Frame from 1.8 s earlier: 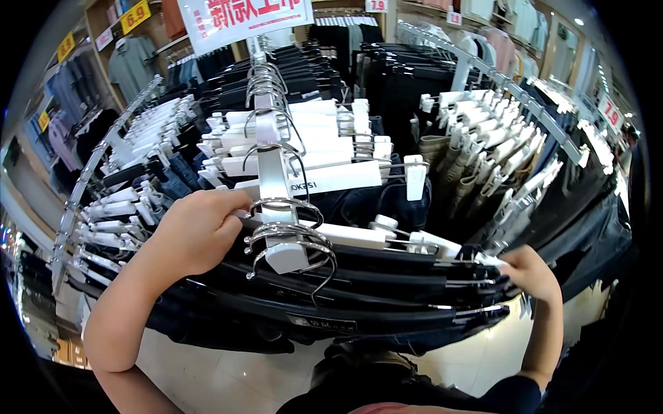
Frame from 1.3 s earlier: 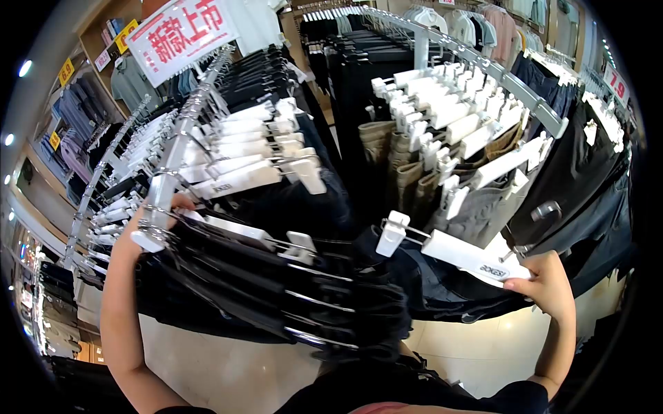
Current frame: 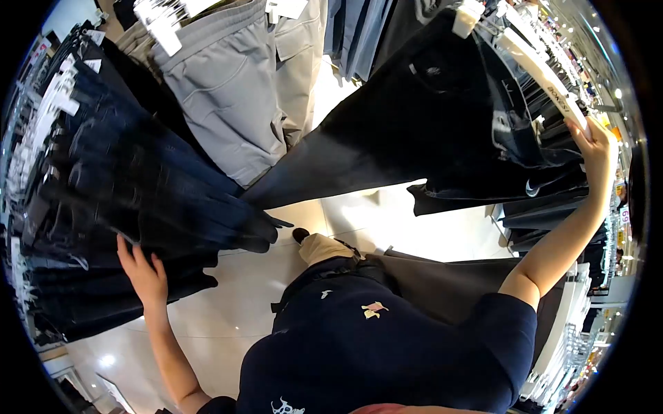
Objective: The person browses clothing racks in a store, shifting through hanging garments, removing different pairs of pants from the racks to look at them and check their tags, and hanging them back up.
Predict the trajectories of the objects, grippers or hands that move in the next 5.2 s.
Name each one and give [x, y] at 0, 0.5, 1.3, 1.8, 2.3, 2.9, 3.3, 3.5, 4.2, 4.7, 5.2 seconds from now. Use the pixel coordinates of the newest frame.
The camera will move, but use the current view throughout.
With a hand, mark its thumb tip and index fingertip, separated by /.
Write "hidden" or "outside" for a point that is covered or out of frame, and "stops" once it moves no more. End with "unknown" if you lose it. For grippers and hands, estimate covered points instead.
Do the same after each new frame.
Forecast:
dark jeans on white BOKESI clip hanger: [445, 135] [305, 372] [181, 360] outside outside outside outside outside [222, 396] outside outside
left hand: [149, 256]/[135, 239] [262, 337]/[242, 300] [204, 408]/[214, 406] outside/[172, 403] outside outside outside outside outside outside outside
right hand: [570, 120]/[582, 131] outside/[496, 351] [123, 348]/[161, 316] outside [211, 341]/[193, 334] [215, 382]/[196, 377] [213, 351]/[212, 358] [200, 325]/[197, 333] [218, 332]/[210, 326] [208, 398]/outside [214, 381]/[207, 377]

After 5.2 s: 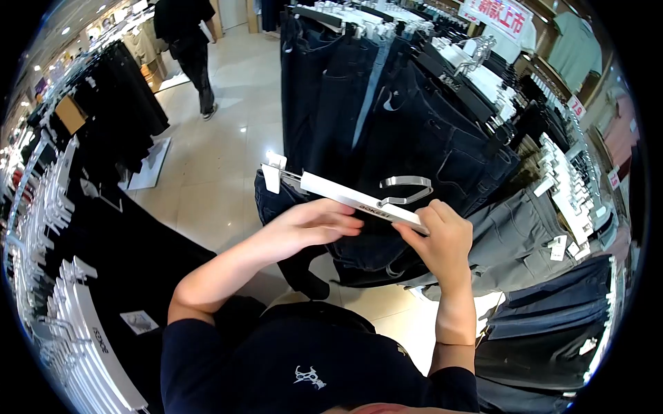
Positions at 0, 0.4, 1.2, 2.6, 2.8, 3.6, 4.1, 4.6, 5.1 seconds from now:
dark jeans on white BOKESI clip hanger: [347, 248] [362, 229] [409, 137] [412, 118] [410, 123] [418, 135] [419, 138] [424, 132] [416, 119]
left hand: [330, 238]/[354, 206] [312, 188]/[308, 160] [381, 70]/[377, 64] [388, 74]/[385, 72] [388, 78]/[384, 76] [390, 74]/[389, 74] [390, 77]/[385, 74] [391, 73]/[384, 70] [391, 71]/[392, 63]
right hand: [403, 226]/[425, 223] [423, 217]/[444, 216] [473, 117]/[492, 122] [464, 88]/[485, 105] [463, 94]/[485, 110] [483, 81]/[496, 92] [472, 91]/[472, 86] [476, 80]/[481, 79] [474, 123]/[478, 88]

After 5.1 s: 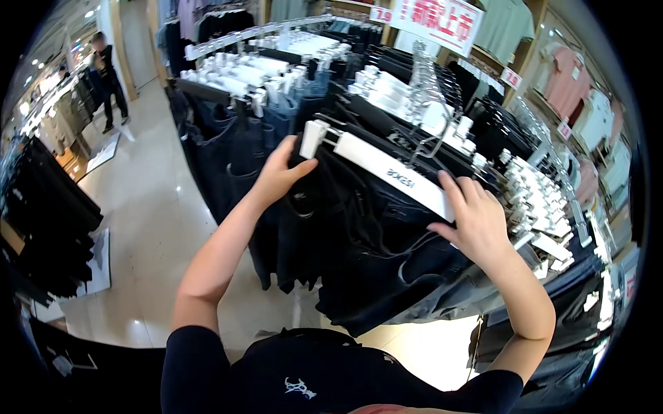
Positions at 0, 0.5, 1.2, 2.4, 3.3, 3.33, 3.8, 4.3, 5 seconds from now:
dark jeans on white BOKESI clip hanger: [363, 238] [341, 227] [178, 241] [184, 144] [200, 148] [202, 147] [215, 145] [223, 119] [223, 119]
dark blue jeans on black hanger: hidden hidden [347, 209] [347, 209] [347, 209] [347, 209] [371, 224] [376, 224] [376, 237]
left hand: [314, 162]/[311, 144] [293, 124]/[292, 117] [120, 149]/[135, 151] [172, 87]/[171, 78] [215, 67]/[211, 72] [216, 67]/[212, 71] [217, 69]/[203, 63] [312, 223]/[304, 208] [287, 209]/[291, 200]
right hand: [442, 223]/[447, 175] [480, 209]/[477, 166] [269, 194]/[222, 146] [201, 97]/[204, 94] [299, 268]/[299, 260] [312, 275]/[313, 268] [357, 295]/[372, 290] [400, 277]/[410, 274] [419, 298]/[437, 301]

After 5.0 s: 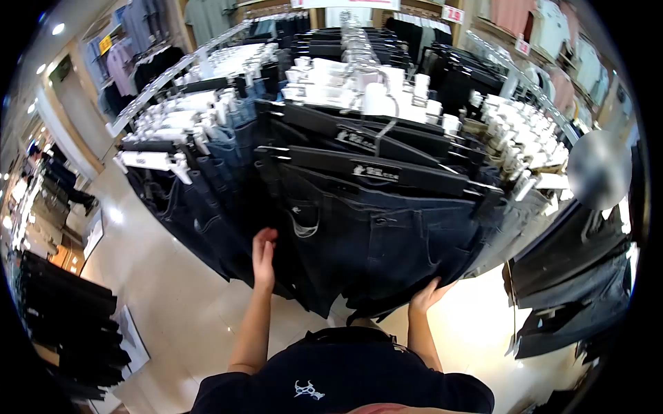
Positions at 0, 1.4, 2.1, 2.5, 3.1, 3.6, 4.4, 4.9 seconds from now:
dark jeans with pocket logo on black hanger: [363, 140] [427, 212] [474, 186] [405, 158] [373, 146] [375, 129] [446, 185] [475, 325]
dark blue jeans on black hanger: [368, 238] [389, 251] [385, 240] [357, 243] [357, 243] [359, 235] [364, 253] [379, 253]
left hand: [268, 243]/[269, 230] [439, 190]/[449, 168] [493, 171]/[490, 144] [347, 98]/[345, 102] [268, 159]/[260, 110] [265, 158]/[257, 139] [280, 172]/[272, 147] [300, 167]/[299, 156]
right hand: [435, 279]/[455, 274] [453, 220]/[468, 206] [492, 183]/[494, 179] [469, 196]/[487, 161] [422, 186]/[410, 138] [416, 151]/[398, 106] [513, 244]/[497, 195] [488, 313]/[497, 294]

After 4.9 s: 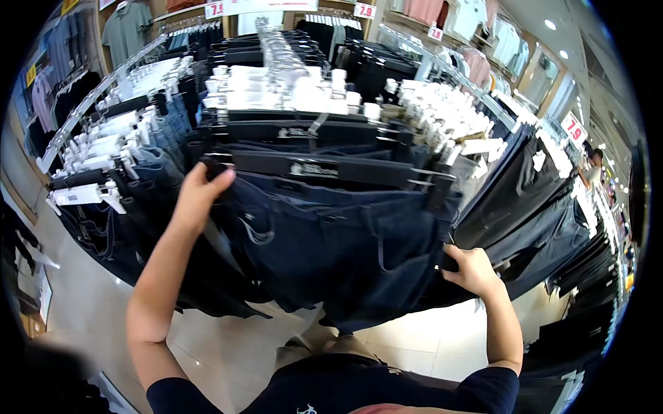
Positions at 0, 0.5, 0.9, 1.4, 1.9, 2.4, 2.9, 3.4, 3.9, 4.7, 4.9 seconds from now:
dark jeans with pocket logo on black hanger: [440, 285] [491, 281] [512, 294] [501, 298] [464, 290] outside [387, 391] [294, 365] [339, 256] [350, 258] [346, 251]
dark blue jeans on black hanger: [326, 243] [342, 236] [458, 261] [458, 261] [458, 261] [458, 261] [458, 261] [458, 261] hidden hidden hidden
left hand: [231, 174]/[228, 164] [208, 183]/[187, 169] [459, 279]/[465, 257] [487, 267]/[506, 253] [465, 201]/[492, 195] unknown
right hand: [447, 273]/[450, 254] [536, 263]/[540, 251] [541, 280]/[544, 270] [533, 251]/[553, 229] [497, 238]/[498, 232] [449, 302]/[446, 302] [440, 303]/[436, 303] [433, 307]/[429, 306] [427, 313]/[421, 312] [423, 314]/[417, 316] [419, 316]/[413, 318]

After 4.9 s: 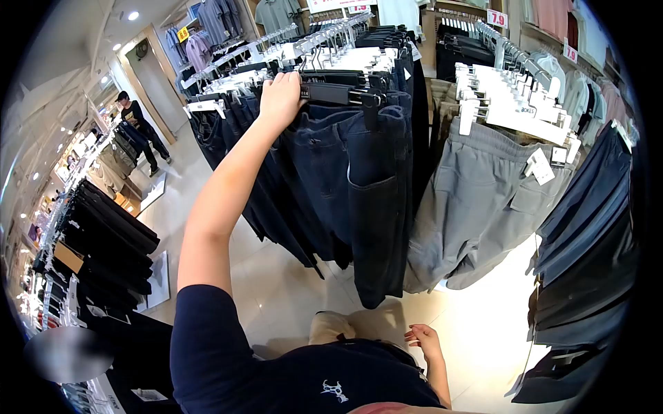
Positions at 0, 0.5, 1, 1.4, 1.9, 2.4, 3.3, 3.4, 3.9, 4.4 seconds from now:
dark jeans with pocket logo on black hanger: [340, 181] [343, 179] [341, 181] [345, 186] [344, 177] [339, 173] [292, 136] [294, 136] [284, 127] [291, 143]
left hand: [303, 101]/[298, 84] [303, 95]/[298, 84] [298, 93]/[294, 81] [309, 94]/[309, 76] [312, 87]/[307, 70] [305, 90]/[300, 75] [293, 97]/[291, 82] [295, 100]/[293, 86] [258, 94]/[243, 81] [257, 132]/[257, 125]
right hand: [416, 327]/[411, 327] [423, 333]/[418, 333] [411, 333]/[407, 332] [409, 335]/[406, 335] [408, 332]/[405, 332] [422, 96]/[415, 92] [333, 91]/[344, 92] [335, 92]/[347, 91] [331, 120]/[320, 94] [361, 112]/[350, 104]

